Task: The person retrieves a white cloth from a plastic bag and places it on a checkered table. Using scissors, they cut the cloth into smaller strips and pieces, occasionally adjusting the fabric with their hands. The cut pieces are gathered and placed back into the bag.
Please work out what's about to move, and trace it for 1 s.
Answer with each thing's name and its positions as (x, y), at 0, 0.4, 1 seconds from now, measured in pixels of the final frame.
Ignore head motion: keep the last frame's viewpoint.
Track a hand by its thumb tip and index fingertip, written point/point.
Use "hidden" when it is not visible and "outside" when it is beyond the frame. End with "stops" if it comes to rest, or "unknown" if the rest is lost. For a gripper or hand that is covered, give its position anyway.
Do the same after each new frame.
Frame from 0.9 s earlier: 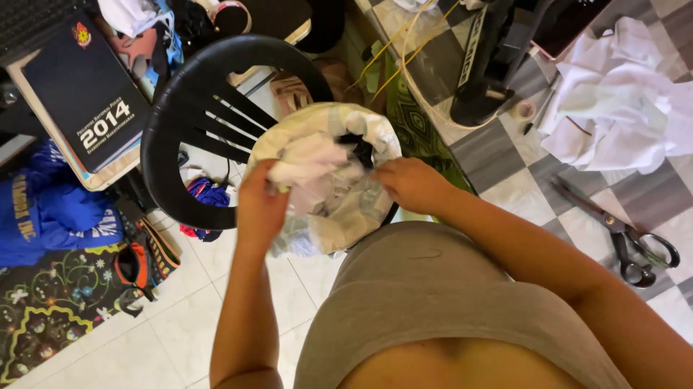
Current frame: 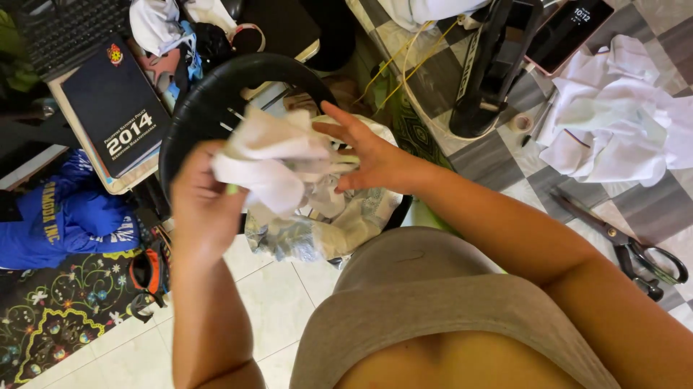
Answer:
left hand: (251, 176)/(241, 154) (261, 160)/(266, 143) (248, 140)/(270, 132)
right hand: (342, 187)/(323, 107) (353, 155)/(340, 143) (460, 249)/(448, 232)

